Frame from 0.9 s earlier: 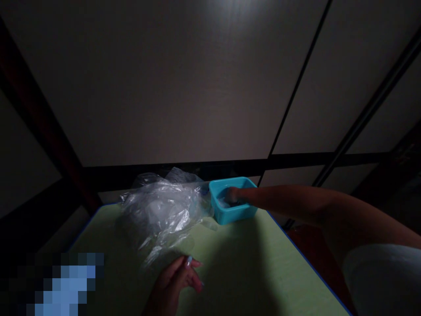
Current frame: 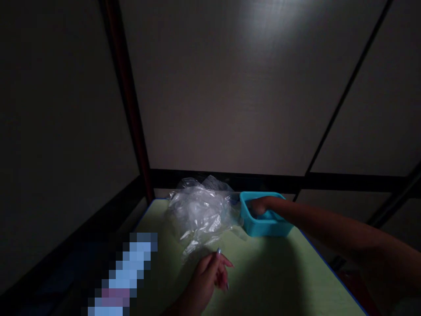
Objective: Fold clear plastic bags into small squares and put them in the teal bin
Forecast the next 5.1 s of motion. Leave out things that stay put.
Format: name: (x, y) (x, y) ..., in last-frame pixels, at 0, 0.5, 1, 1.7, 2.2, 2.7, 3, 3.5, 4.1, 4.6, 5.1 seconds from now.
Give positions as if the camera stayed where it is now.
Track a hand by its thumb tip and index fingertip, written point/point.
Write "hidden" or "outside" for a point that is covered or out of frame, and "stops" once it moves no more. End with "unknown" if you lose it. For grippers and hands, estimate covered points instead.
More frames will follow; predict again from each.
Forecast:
clear plastic glove: (203, 239) (207, 234) (204, 236) (209, 232) (202, 236) (233, 302) outside (243, 278) (242, 268) (248, 275) (252, 289)
left hand: (222, 249)/(230, 266) (214, 258)/(215, 234) (215, 254)/(209, 228) (204, 228)/(203, 222) (185, 216)/(200, 219) (222, 248)/(223, 248) (234, 262)/(229, 262) (230, 260)/(222, 255) (224, 250)/(224, 273) (237, 273)/(235, 267) (227, 272)/(227, 258)

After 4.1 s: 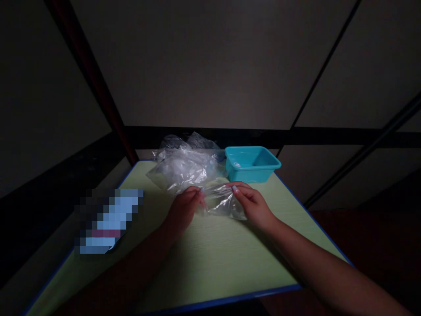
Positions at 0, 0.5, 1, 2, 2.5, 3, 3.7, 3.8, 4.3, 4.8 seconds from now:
clear plastic glove: (219, 200) (223, 204) (225, 211) (228, 193) (216, 211) (220, 218) (218, 216) (217, 217) (216, 218) (213, 218)
left hand: (203, 189)/(205, 207) (214, 204)/(214, 202) (203, 200)/(205, 194) (187, 177)/(192, 186) (209, 197)/(211, 204) (212, 233)/(219, 204) (209, 218)/(218, 205) (208, 219)/(218, 205) (209, 210)/(215, 199) (205, 219)/(211, 203)
right hand: (233, 189)/(231, 200) (237, 185)/(236, 202) (242, 181)/(237, 194) (228, 209)/(227, 209) (222, 217)/(220, 213) (232, 218)/(233, 215) (224, 234)/(228, 230) (227, 234)/(229, 235) (224, 225)/(229, 234) (221, 239)/(215, 218)

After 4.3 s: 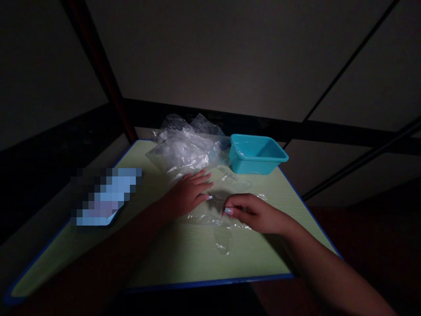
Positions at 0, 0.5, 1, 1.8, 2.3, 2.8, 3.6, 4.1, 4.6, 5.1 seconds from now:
clear plastic glove: (216, 205) (212, 205) (212, 209) (216, 215) (217, 220) stops
left hand: (209, 197)/(216, 186) (204, 205)/(211, 189) (203, 207)/(210, 189) (207, 238)/(213, 191) (205, 251)/(209, 195) (203, 251)/(208, 195) (200, 258)/(211, 198) (202, 257)/(210, 197) stops
right hand: (225, 212)/(228, 222) (219, 225)/(214, 204) (228, 253)/(209, 199) (224, 251)/(210, 196) (226, 198)/(231, 178) (223, 208)/(221, 186) (232, 178)/(239, 182) (229, 219)/(231, 202) (235, 203)/(237, 195) (240, 187)/(244, 187)

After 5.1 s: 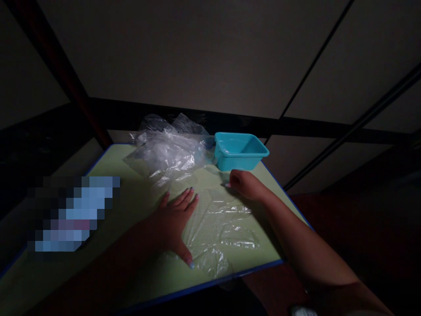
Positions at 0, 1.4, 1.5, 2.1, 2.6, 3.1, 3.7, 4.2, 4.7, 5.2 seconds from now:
clear plastic glove: (206, 224) (206, 224) (206, 224) (207, 221) (206, 223) (203, 221) (204, 219) (202, 218) (189, 222) (193, 223)
left hand: (194, 260)/(198, 197) (196, 260)/(199, 198) (196, 260)/(199, 198) (196, 260)/(198, 198) (195, 260)/(198, 198) (191, 256)/(193, 196) (191, 251)/(193, 194) (198, 205)/(196, 180) (172, 168)/(177, 178) (183, 181)/(180, 190)
right hand: (228, 186)/(232, 185) (224, 204)/(225, 205) (225, 198)/(225, 199) (233, 176)/(232, 176) (214, 195)/(212, 174) (213, 206)/(209, 184) (212, 204)/(207, 183) (215, 203)/(210, 181) (209, 237)/(199, 202) (211, 237)/(200, 201)

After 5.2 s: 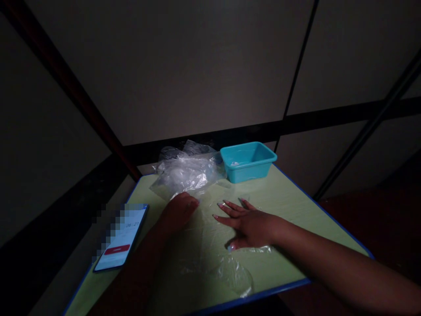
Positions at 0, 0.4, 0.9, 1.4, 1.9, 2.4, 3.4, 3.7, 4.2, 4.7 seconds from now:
clear plastic glove: (210, 240) (209, 236) (212, 238) (212, 239) (212, 239) (213, 239) (220, 237) (221, 235) (213, 235) (209, 236)
left hand: (196, 200)/(195, 209) (190, 201)/(191, 197) (200, 205)/(196, 203) (200, 211)/(197, 209) (200, 214)/(196, 210) (199, 217)/(192, 213) (226, 239)/(212, 209) (226, 244)/(214, 209) (201, 199)/(200, 196) (196, 217)/(195, 224)
right hand: (228, 253)/(214, 217) (229, 250)/(215, 215) (229, 251)/(215, 214) (228, 250)/(216, 214) (232, 257)/(215, 216) (230, 261)/(212, 216) (222, 227)/(213, 205) (228, 213)/(222, 196) (222, 233)/(212, 209) (240, 313)/(226, 278)

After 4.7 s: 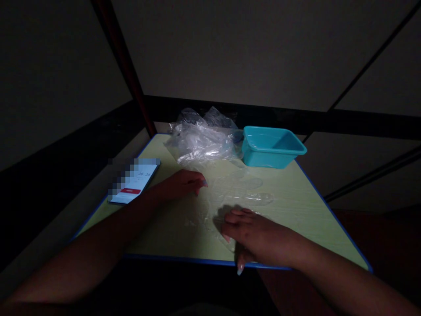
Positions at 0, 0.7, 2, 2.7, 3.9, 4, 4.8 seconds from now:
clear plastic glove: (216, 204) (217, 204) (223, 203) (223, 201) (224, 200) (224, 201) (221, 197)
left hand: (208, 183)/(204, 190) (191, 173)/(208, 191) (213, 209)/(212, 205) (207, 218)/(204, 210) (209, 220)/(216, 182) (209, 220)/(215, 182) (205, 220)/(207, 181)
right hand: (231, 270)/(223, 242) (241, 254)/(233, 238) (235, 215)/(237, 217) (232, 198)/(234, 201) (244, 200)/(240, 198) (246, 197)/(242, 195) (231, 258)/(213, 212)

